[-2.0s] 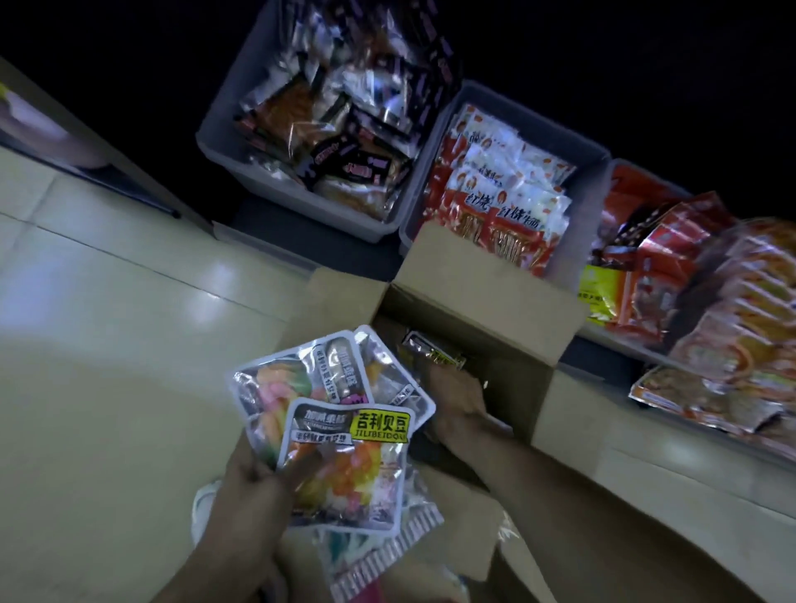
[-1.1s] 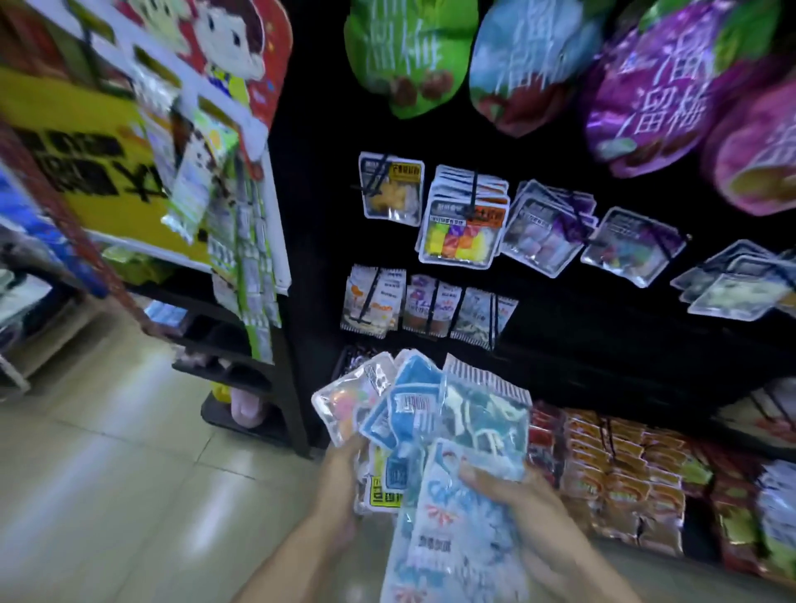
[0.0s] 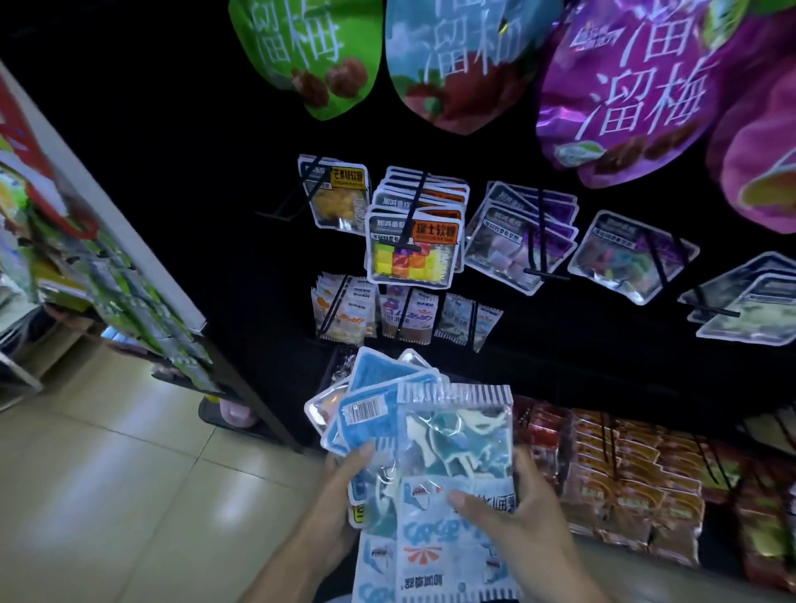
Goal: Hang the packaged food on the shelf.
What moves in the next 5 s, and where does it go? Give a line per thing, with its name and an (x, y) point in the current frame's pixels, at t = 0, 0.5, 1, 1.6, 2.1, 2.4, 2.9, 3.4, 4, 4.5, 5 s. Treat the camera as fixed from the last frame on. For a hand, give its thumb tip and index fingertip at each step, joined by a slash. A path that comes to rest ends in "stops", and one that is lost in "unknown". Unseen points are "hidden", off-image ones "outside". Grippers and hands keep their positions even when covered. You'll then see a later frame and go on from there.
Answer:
blue shark gummy bag: (455, 491) (411, 473) (423, 404) (465, 401) (452, 401) (448, 410) (482, 407) (502, 450) (462, 397) (463, 392) (467, 392)
blue shark gummy bag: (379, 535) (338, 504) (343, 448) (369, 422) (368, 413) (373, 418) (383, 424) (364, 422) (357, 422) (367, 420) (369, 425)
blue coconut candy pack: (371, 425) (346, 388) (339, 397) (317, 391) (327, 382) (348, 382) (342, 385) (316, 394) (306, 394) (315, 395) (316, 401)
blue coconut candy pack: (376, 375) (331, 344) (357, 361) (325, 357) (335, 347) (360, 344) (351, 353) hidden hidden hidden hidden
jelly bean pack with yellow label: (358, 500) (328, 449) hidden hidden hidden hidden hidden hidden hidden hidden hidden
bunch of assorted gummy packs: (323, 408) (288, 373) (318, 378) (298, 377) (301, 365) (324, 360) (320, 368) (304, 382) (288, 379) (298, 380) (298, 383)
left hand: (393, 442)/(388, 442) (330, 395)/(357, 397) (340, 395)/(377, 424) (352, 425)/(359, 419) (354, 413)/(353, 399) (374, 415)/(360, 391) (364, 416)/(363, 406) (343, 419)/(351, 417) (344, 426)/(330, 416) (339, 422)/(338, 414) (349, 427)/(340, 420)
right hand: (447, 495)/(490, 455) (402, 484)/(430, 442) (412, 400)/(439, 376) (453, 411)/(474, 375) (478, 407)/(484, 380) (480, 385)/(486, 377) (506, 427)/(509, 399) (509, 410)/(508, 427) (476, 384)/(489, 386) (473, 376)/(482, 382) (476, 369)/(488, 380)

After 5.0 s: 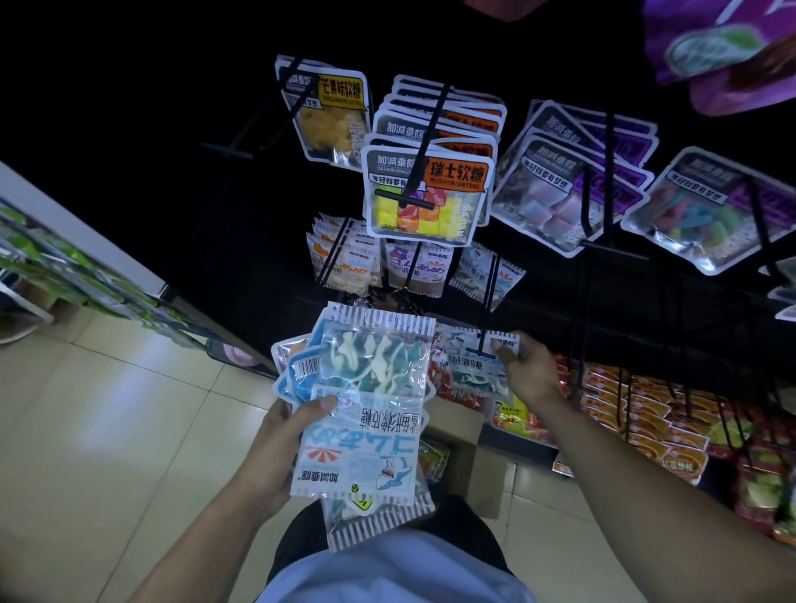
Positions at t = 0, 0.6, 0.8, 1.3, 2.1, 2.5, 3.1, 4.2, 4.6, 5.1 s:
blue shark gummy bag: (479, 358) (491, 281) (486, 281) (486, 281) (486, 281) (486, 281) (486, 281) (486, 281) hidden hidden
blue shark gummy bag: (366, 404) (377, 417) (377, 416) (401, 410) (442, 374) (396, 415) (464, 445) (470, 349) (486, 296) (486, 280)
blue coconut candy pack: (306, 375) (313, 385) (309, 389) (338, 374) (329, 359) (316, 360) (350, 371) (374, 373) (372, 377) (376, 365)
blue coconut candy pack: hidden hidden hidden hidden hidden hidden (351, 318) (365, 312) (359, 314) (361, 303)
jelly bean pack with yellow label: hidden hidden hidden hidden (349, 432) (322, 437) (347, 419) (383, 429) (382, 432) (383, 425)
jelly bean pack with yellow label: hidden hidden hidden hidden (358, 472) (314, 477) (350, 455) (394, 461) (388, 467) (398, 457)
bunch of assorted gummy packs: (285, 356) (291, 362) (283, 370) (311, 350) (306, 329) (302, 322) (305, 336) (320, 344) (313, 347) (314, 336)
left hand: (342, 411)/(335, 392) (354, 439)/(339, 401) (348, 430)/(334, 403) (368, 413)/(360, 387) (346, 396)/(354, 365) (327, 403)/(341, 366) (342, 385)/(339, 358) (366, 391)/(360, 372) (372, 390)/(349, 371) (370, 377)/(353, 362)
right hand: (492, 336)/(503, 343) (518, 279)/(513, 279) (529, 287)/(538, 282) (400, 414)/(436, 400) (458, 399)/(474, 417) (432, 412)/(531, 344) (473, 411)/(472, 400) (495, 338)/(492, 344) (503, 298)/(499, 315) (515, 290)/(519, 277)

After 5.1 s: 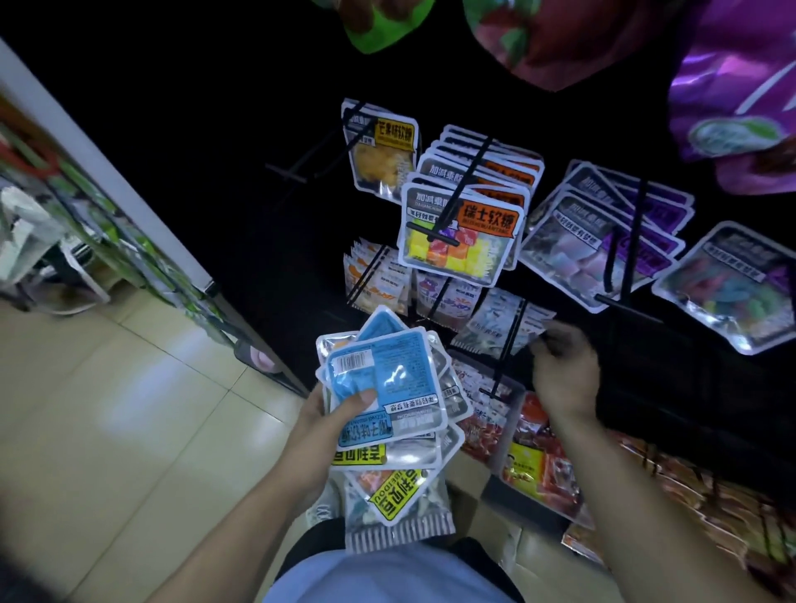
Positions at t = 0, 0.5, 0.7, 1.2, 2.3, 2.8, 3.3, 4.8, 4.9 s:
blue coconut candy pack: (386, 387) (412, 391) (429, 393) (512, 341) (471, 421) (661, 466) outside outside outside
blue coconut candy pack: (382, 324) (418, 324) (377, 402) (400, 391) (407, 363) (481, 404) (682, 506) (702, 555) (778, 583)
jelly bean pack with yellow label: (383, 448) (404, 457) (401, 462) (397, 455) (389, 446) (467, 466) (645, 572) outside outside
jelly bean pack with yellow label: (392, 482) (406, 496) (405, 505) (400, 492) (421, 494) (461, 510) outside outside outside
bunch of assorted gummy packs: (332, 348) (363, 342) (354, 358) (344, 350) (374, 341) (549, 441) (782, 592) outside outside
left hand: (378, 397)/(365, 380) (406, 403)/(395, 370) (401, 407)/(392, 379) (389, 410)/(381, 379) (430, 397)/(416, 377) (486, 412)/(476, 400) (731, 545)/(614, 439) (734, 598)/(674, 541) outside/(711, 548)
right hand: (536, 336)/(542, 325) (414, 399)/(453, 368) (445, 395)/(471, 394) (531, 372)/(537, 350) (490, 410)/(518, 363) (710, 482)/(714, 464) outside outside outside

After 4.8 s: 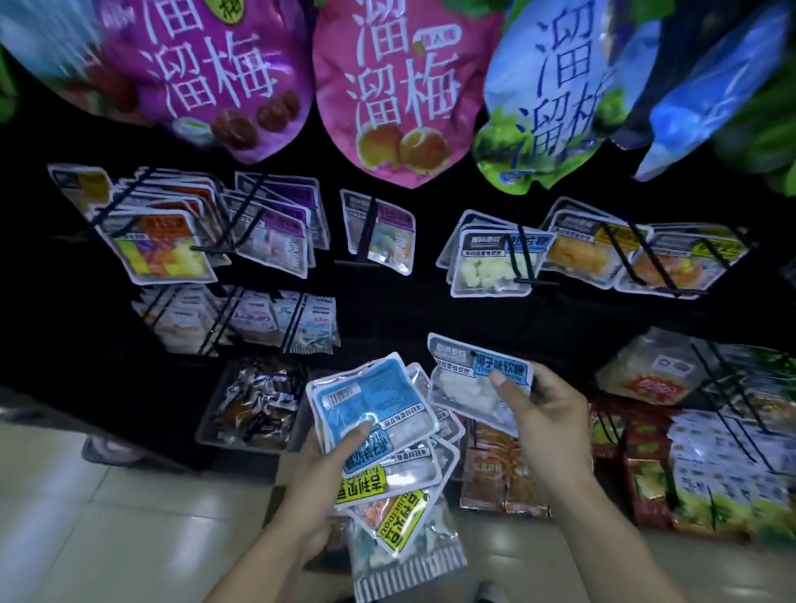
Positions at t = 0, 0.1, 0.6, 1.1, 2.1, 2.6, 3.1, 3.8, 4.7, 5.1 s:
blue coconut candy pack: (479, 383) (523, 380) outside outside outside outside stops
blue coconut candy pack: (371, 413) (410, 408) (661, 418) (681, 430) (633, 424) (664, 434) (674, 404) (656, 426) outside outside
jelly bean pack with yellow label: (386, 470) (433, 465) (729, 487) (759, 504) (708, 496) (719, 503) (681, 486) (628, 462) (723, 445) (728, 462)
jelly bean pack with yellow label: (396, 507) (444, 504) (752, 532) (785, 553) (733, 540) (744, 547) (717, 554) (670, 516) (776, 508) (787, 523)
bunch of assorted gummy packs: (435, 416) (480, 411) (782, 432) outside (747, 425) (739, 413) (629, 423) (598, 407) (716, 390) (711, 401)
left hand: (377, 427)/(366, 415) (428, 421)/(397, 411) (727, 447)/(676, 431) (758, 467)/(712, 449) (703, 455)/(652, 437) (707, 456)/(668, 437) (678, 444)/(612, 417) (677, 450)/(608, 419) (739, 452)/(711, 438) (753, 464)/(702, 448)
right hand: (496, 376)/(492, 369) (541, 372)/(540, 366) outside outside outside (778, 454)/(751, 416) (727, 415)/(743, 400) (732, 416)/(727, 375) outside outside

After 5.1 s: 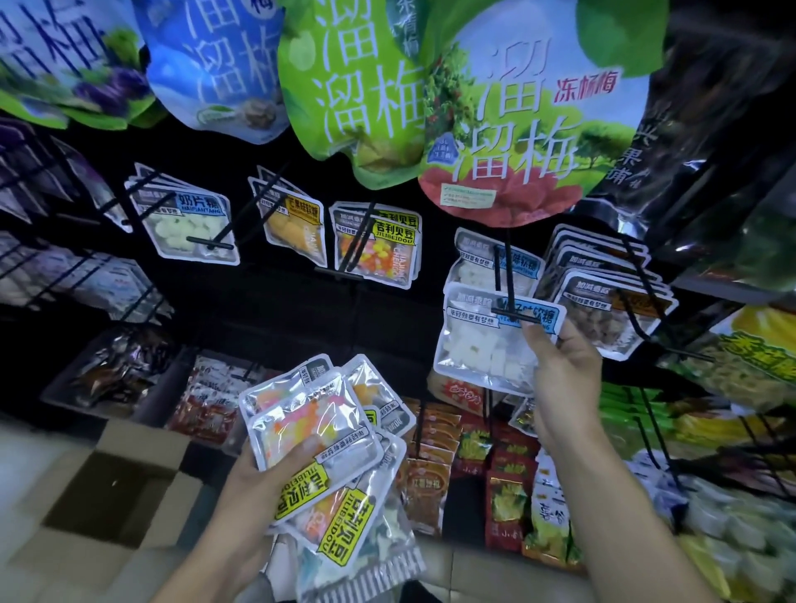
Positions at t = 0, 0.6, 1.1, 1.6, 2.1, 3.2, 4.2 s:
blue coconut candy pack: (498, 339) (490, 277) stops
jelly bean pack with yellow label: (313, 441) (298, 445) (270, 448) (215, 417) (234, 342) (301, 338) (334, 301)
jelly bean pack with yellow label: (342, 510) (332, 514) (301, 530) (224, 495) (155, 430) (218, 382) (176, 402)
jelly bean pack with yellow label: hidden hidden hidden hidden (145, 390) (206, 356) hidden
bunch of assorted gummy packs: (326, 379) (296, 382) (249, 394) (197, 376) (156, 360) (219, 326) (177, 347)
left hand: (323, 444)/(309, 427) (314, 450)/(293, 428) (295, 457)/(277, 434) (234, 439)/(237, 421) (168, 397)/(153, 368) (230, 344)/(220, 344) (184, 381)/(178, 377)
right hand: (526, 321)/(524, 304) (514, 323)/(538, 319) (290, 478)/(332, 414) (250, 410)/(277, 411) (261, 323)/(261, 326) (343, 319)/(338, 329) (373, 283)/(364, 268)

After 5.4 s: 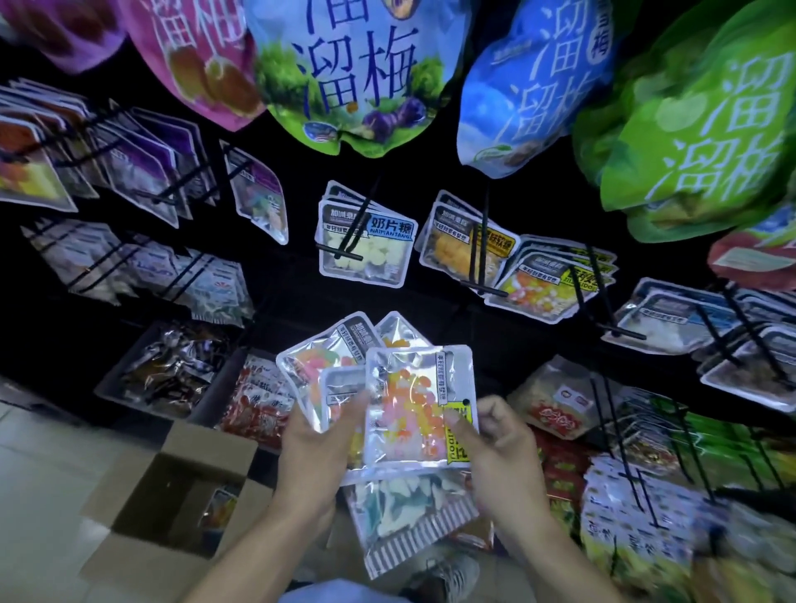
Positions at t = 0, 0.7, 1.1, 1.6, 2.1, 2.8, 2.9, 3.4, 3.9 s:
jelly bean pack with yellow label: (419, 408) (572, 349) (566, 350) (551, 293) (547, 289) (547, 289) (547, 289) (547, 289) hidden
jelly bean pack with yellow label: (343, 416) (381, 420) (388, 425) (385, 429) (385, 431) (467, 455) (512, 432) (581, 358) (566, 303)
bunch of assorted gummy packs: (336, 361) (356, 360) (359, 360) (360, 359) (350, 362) (384, 413) (397, 422) (429, 423) (413, 424)
left hand: (363, 392)/(338, 380) (359, 393)/(329, 387) (377, 396)/(354, 390) (374, 402)/(349, 386) (382, 398)/(354, 387) (381, 415)/(369, 407) (386, 419)/(385, 416) (415, 407)/(384, 406) (398, 414)/(384, 415)
right hand: (447, 411)/(457, 429) (620, 331)/(613, 330) (607, 328)/(600, 323) (590, 296)/(596, 287) (406, 453)/(438, 444) (492, 446)/(506, 455) (541, 430)/(547, 429) (609, 359)/(606, 355) (581, 308)/(579, 319)

